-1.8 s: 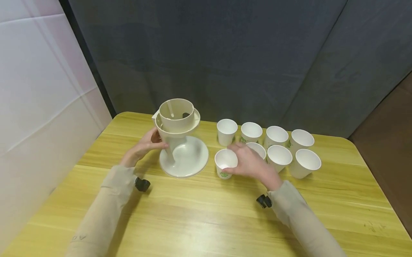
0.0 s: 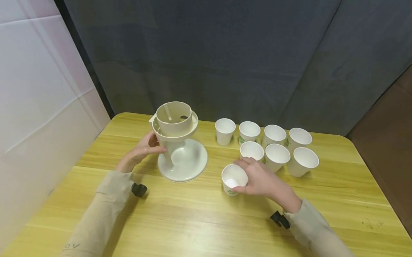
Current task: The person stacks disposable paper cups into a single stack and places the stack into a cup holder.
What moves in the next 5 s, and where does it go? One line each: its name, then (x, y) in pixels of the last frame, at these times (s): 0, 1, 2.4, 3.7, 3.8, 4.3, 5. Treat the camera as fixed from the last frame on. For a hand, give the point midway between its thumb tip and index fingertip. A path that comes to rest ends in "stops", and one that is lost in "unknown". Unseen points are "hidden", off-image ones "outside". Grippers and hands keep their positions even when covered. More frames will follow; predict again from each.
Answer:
left hand: (159, 138) (159, 139) (150, 165) (193, 173) (197, 174) (213, 174) (224, 179)
right hand: (225, 176) (229, 182) (254, 174) (279, 168) (281, 167) (291, 162) (298, 156)

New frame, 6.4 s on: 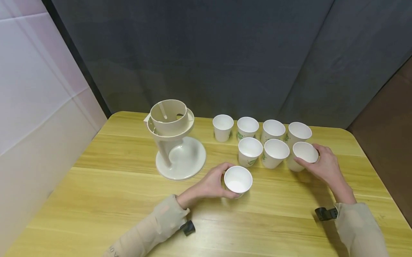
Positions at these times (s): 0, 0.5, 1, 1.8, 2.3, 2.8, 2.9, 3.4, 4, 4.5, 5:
white paper cup: (303, 156) (303, 157) (304, 159) (305, 165) (304, 168) (301, 171) (300, 171) (293, 171) (281, 167) (263, 163) (249, 168)
right hand: (294, 153) (295, 153) (296, 155) (297, 162) (295, 167) (292, 169) (291, 169) (285, 169) (273, 165) (255, 162) (241, 167)

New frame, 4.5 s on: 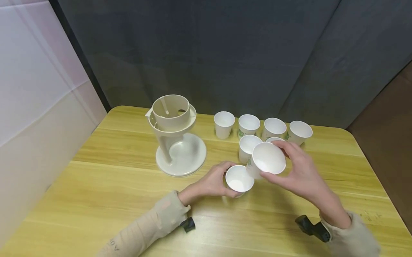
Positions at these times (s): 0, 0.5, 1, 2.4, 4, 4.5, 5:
white paper cup: (266, 161) (252, 165) (245, 172) (240, 178) stops
right hand: (257, 160) (242, 165) (235, 171) (229, 179) (275, 153) (275, 148) (271, 147)

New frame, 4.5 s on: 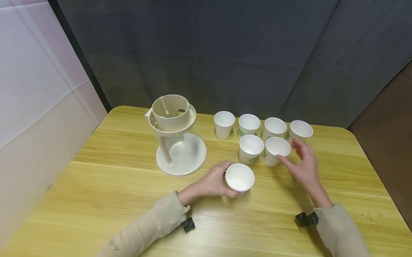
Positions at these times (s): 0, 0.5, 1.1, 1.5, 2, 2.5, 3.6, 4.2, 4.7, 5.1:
white paper cup: (276, 151) (276, 151) (276, 151) (275, 151) (276, 152) (279, 155) (276, 169) (272, 174) (270, 171) (258, 168)
right hand: (276, 148) (272, 147) (268, 147) (268, 147) (268, 149) (270, 152) (268, 167) (264, 172) (262, 170) (249, 167)

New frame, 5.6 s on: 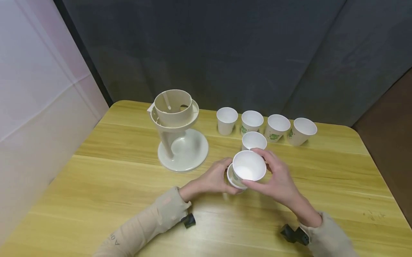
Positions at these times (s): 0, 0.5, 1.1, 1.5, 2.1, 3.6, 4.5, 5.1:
white paper cup: (248, 168) (244, 171) (242, 174) stops
right hand: (237, 166) (232, 170) (231, 174) (231, 173) (241, 164) (246, 143) (245, 143) (249, 144)

